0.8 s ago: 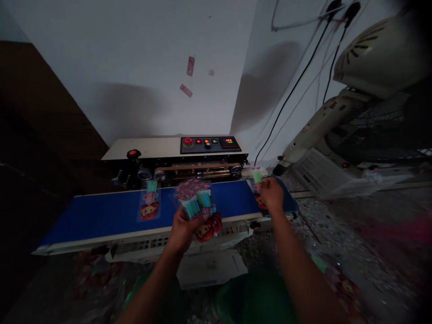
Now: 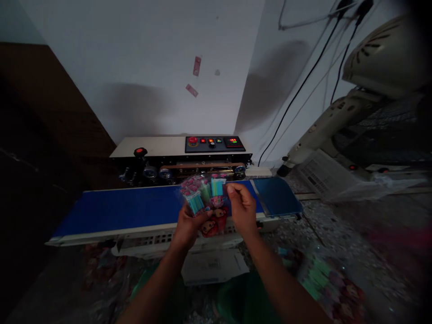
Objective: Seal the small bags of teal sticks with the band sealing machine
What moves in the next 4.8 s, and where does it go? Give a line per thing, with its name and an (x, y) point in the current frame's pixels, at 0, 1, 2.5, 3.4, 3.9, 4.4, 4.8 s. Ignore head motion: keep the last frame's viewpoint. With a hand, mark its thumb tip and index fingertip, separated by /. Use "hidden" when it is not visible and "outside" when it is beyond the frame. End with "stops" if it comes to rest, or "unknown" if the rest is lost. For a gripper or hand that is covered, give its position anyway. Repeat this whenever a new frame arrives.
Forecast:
small bag of green sticks: (207, 188) (79, 206) hidden hidden hidden hidden hidden
small bag of teal sticks: (218, 193) (217, 188) hidden (82, 207) hidden hidden hidden
small bag of green sticks: hidden hidden (219, 190) (240, 188) (192, 183) stops
small bag of teal sticks: hidden hidden hidden hidden (234, 189) (250, 187) (218, 190)
right hand: (233, 189)/(228, 188) (221, 192)/(217, 191) (222, 193)/(225, 196) (242, 175)/(245, 176) (247, 186)/(242, 186) (256, 180)/(256, 180) (224, 195)/(217, 192)

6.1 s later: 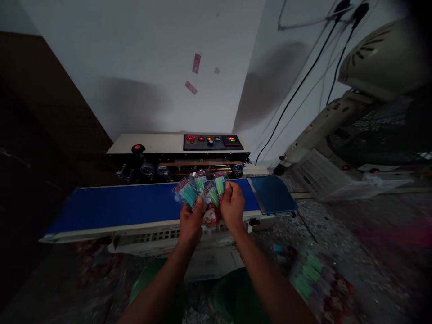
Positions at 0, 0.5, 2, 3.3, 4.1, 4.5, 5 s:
bunch of bags of teal and green sticks: (194, 196) (197, 200) (199, 199) stops
small bag of green sticks: (219, 191) (254, 186) (138, 196) hidden hidden hidden hidden
small bag of green sticks: hidden hidden (250, 183) (119, 198) hidden hidden hidden
small bag of green sticks: hidden hidden hidden (230, 187) (149, 195) (149, 195) hidden
small bag of green sticks: hidden hidden hidden hidden (254, 187) (219, 184) (219, 184)
small bag of teal sticks: hidden hidden hidden hidden hidden (206, 200) (253, 191)
left hand: (204, 200)/(203, 197) (201, 201)/(197, 195) (209, 205)/(204, 200) (211, 206)/(208, 198) (212, 206)/(209, 203) (215, 207)/(209, 201) (209, 204)/(207, 203)
right hand: (229, 186)/(224, 185) (263, 177)/(257, 179) (253, 172)/(254, 173) (232, 183)/(229, 180) (256, 176)/(256, 179) (218, 197)/(214, 192) (260, 181)/(256, 182)

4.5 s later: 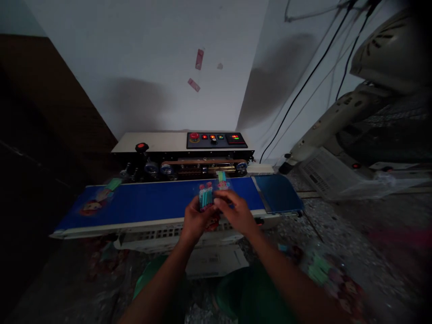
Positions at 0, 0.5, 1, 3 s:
bunch of bags of teal and green sticks: (205, 200) (204, 201) (208, 202) (192, 218)
small bag of teal sticks: (209, 198) (257, 190) (240, 186) hidden
left hand: (219, 206)/(212, 200) (213, 202)/(211, 202) (216, 204)/(213, 201) (301, 307)/(305, 300)
right hand: (222, 195)/(218, 191) (264, 179)/(261, 180) (242, 175)/(242, 173) unknown

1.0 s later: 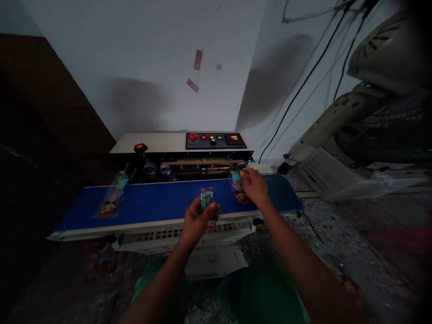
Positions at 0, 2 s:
bunch of bags of teal and green sticks: (207, 202) (191, 219)
left hand: (215, 204)/(213, 202) (300, 307)/(304, 301)

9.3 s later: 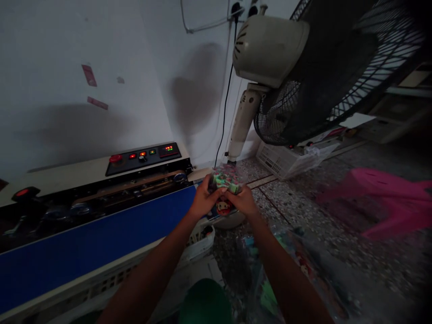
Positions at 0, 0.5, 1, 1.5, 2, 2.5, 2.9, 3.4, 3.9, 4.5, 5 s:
bunch of bags of green sticks: (225, 190) (200, 198) (134, 209) (108, 222) (89, 228) (100, 230) (107, 228) (110, 227) (110, 227) (113, 228) (120, 226)
small bag of green sticks: hidden hidden hidden hidden (135, 198) (178, 190) (192, 194) (140, 214) (40, 252) (40, 252) hidden
small bag of green sticks: hidden hidden hidden hidden hidden hidden hidden hidden (132, 213) (192, 192) (165, 205)
left hand: (225, 189)/(220, 176) (198, 214)/(199, 189) (144, 230)/(149, 217) (119, 237)/(126, 223) (111, 232)/(113, 222) (119, 237)/(121, 232) (124, 236)/(127, 232) (126, 235)/(129, 228) (125, 236)/(128, 227) (129, 237)/(132, 231) (132, 236)/(135, 235)
right hand: (223, 191)/(224, 186) (196, 210)/(195, 197) unknown

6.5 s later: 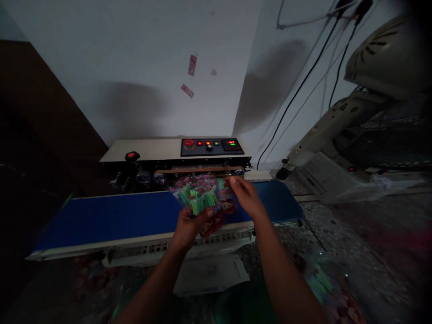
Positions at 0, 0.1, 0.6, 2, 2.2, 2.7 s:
small bag of green sticks: (225, 194) (212, 195) (154, 197) hidden hidden hidden
small bag of green sticks: hidden hidden (249, 188) (150, 205) stops
small bag of green sticks: hidden hidden hidden (243, 181) (260, 188) (227, 195)
right hand: (230, 181)/(225, 182) (220, 191)/(216, 192) (257, 175)/(254, 177) (247, 179)/(243, 175) (263, 180)/(263, 180) (230, 185)/(225, 184)

